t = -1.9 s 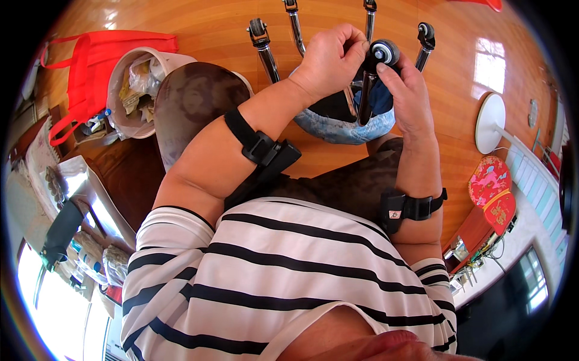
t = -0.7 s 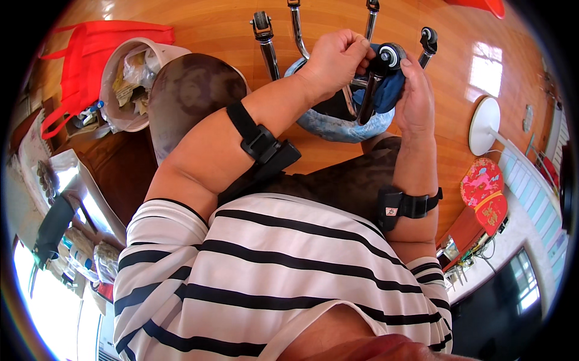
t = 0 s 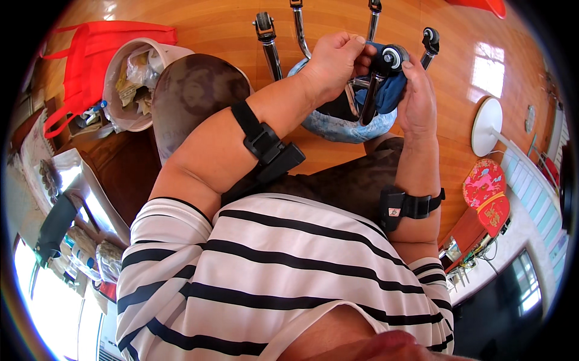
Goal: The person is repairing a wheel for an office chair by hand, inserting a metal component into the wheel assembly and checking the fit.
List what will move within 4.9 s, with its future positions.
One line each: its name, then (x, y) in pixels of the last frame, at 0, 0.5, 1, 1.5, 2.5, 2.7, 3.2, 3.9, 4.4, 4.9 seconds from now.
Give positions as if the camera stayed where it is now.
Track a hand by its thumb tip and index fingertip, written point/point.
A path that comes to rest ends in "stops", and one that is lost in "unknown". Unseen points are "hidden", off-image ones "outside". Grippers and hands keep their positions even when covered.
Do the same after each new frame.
black caster wheel with white hub ring: (391, 59) (391, 59) (390, 61) (390, 59) (390, 59) (390, 59) (391, 58) (389, 56) (391, 77) (379, 116)
left hand: (362, 39)/(368, 48) (360, 34)/(363, 45) (379, 48)/(370, 57) (361, 33)/(366, 56) (372, 47)/(375, 55) (368, 45)/(374, 55) (367, 45)/(372, 53) (361, 42)/(368, 49) (368, 58)/(373, 65) (365, 88)/(371, 94)
right hand: (409, 63)/(391, 50) (407, 63)/(390, 49) (407, 64)/(391, 50) (408, 63)/(389, 48) (407, 58)/(392, 46) (406, 58)/(392, 47) (411, 56)/(390, 49) (411, 55)/(389, 51) (404, 74)/(391, 67) (386, 101)/(376, 96)

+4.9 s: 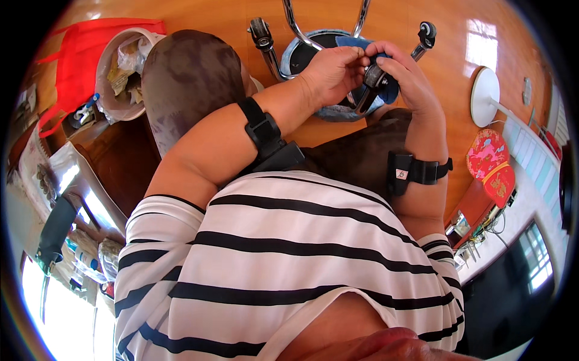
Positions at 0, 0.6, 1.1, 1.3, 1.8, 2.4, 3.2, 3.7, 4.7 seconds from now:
black caster wheel with white hub ring: (376, 74) (383, 56) (384, 56) (385, 55) (383, 50) (381, 47) (381, 47) (382, 43) (383, 25)
left hand: (359, 50)/(365, 55) (350, 37)/(358, 41) (339, 25)/(347, 30) (335, 22)/(343, 27) (331, 14)/(340, 18) outside (141, 91)/(137, 102) (318, 18)/(320, 6) (373, 32)/(370, 32)
right hand: (381, 59)/(370, 55) (370, 68)/(369, 46) (378, 69)/(369, 31) (381, 67)/(370, 28) (380, 63)/(367, 25) (379, 61)/(364, 24) (377, 61)/(366, 29) (374, 58)/(374, 34) (390, 33)/(376, 16)

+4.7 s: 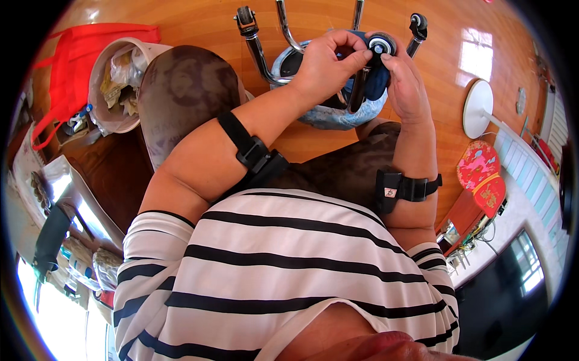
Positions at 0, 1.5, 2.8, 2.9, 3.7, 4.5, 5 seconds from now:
left hand: (369, 54)/(366, 53) (360, 35)/(372, 28) (358, 39)/(355, 39) (358, 39)/(356, 40) (357, 24)/(352, 27) (351, 33)/(352, 46) (340, 25)/(345, 38)
right hand: (387, 55)/(373, 36) (383, 53)/(369, 36) (375, 48)/(372, 36) (376, 48)/(373, 35) (376, 47)/(372, 33) (382, 39)/(372, 34) (388, 33)/(373, 29)

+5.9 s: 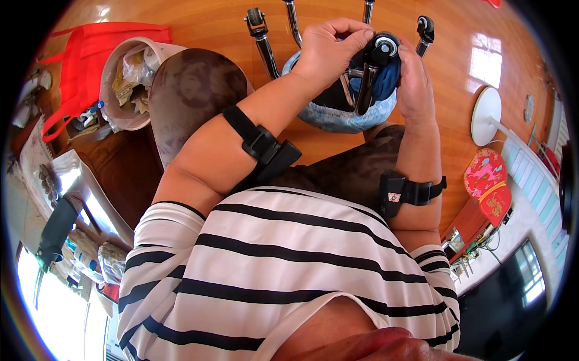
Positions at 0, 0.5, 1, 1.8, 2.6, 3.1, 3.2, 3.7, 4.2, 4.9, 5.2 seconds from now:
left hand: (373, 35)/(373, 29) (357, 39)/(363, 46) (351, 40)/(360, 49) (352, 37)/(359, 46) (351, 38)/(357, 46) (348, 32)/(357, 42) (353, 33)/(358, 42) (367, 44)/(365, 50) (357, 40)/(363, 49) (368, 54)/(370, 40) (365, 54)/(370, 37)
right hand: (404, 48)/(381, 36) (373, 59)/(378, 41) (372, 59)/(376, 42) (408, 47)/(385, 41) (404, 48)/(381, 45) (402, 48)/(378, 43) stops

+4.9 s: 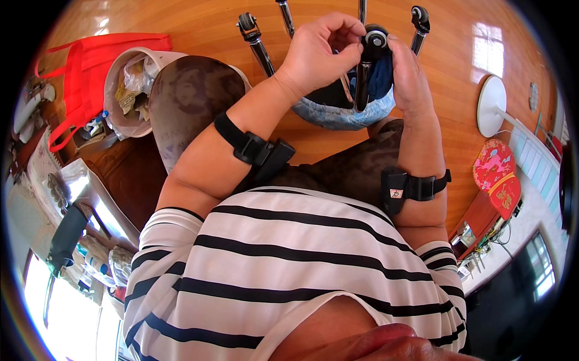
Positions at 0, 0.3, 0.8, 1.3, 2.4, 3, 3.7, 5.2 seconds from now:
black caster wheel with white hub ring: (375, 39) (375, 38) (372, 36) (373, 35) (375, 36) (380, 32) (381, 36) (366, 32)
left hand: (361, 48)/(361, 33) (358, 48)/(360, 30) (352, 40)/(352, 37) (345, 44)/(343, 42) (334, 30)/(340, 32) (103, 50)/(107, 44) (141, 117)/(138, 122) (344, 34)/(342, 33)
right hand: (393, 38)/(372, 36) (393, 37)/(372, 38) (384, 38)/(369, 35) (360, 56)/(361, 43) (398, 32)/(368, 33) (392, 32)/(377, 31) (390, 42)/(377, 35) (380, 34)/(359, 35)

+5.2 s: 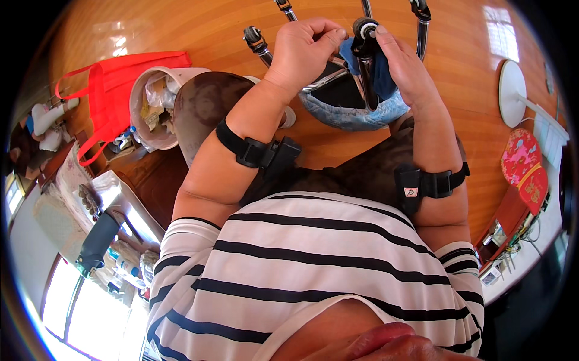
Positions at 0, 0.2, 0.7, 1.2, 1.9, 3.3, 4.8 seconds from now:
left hand: (343, 35)/(343, 35) (326, 22)/(331, 26) (347, 31)/(349, 30) (331, 26)/(332, 25) (332, 23)/(338, 25) (350, 25)/(352, 26) (331, 50)/(329, 53)

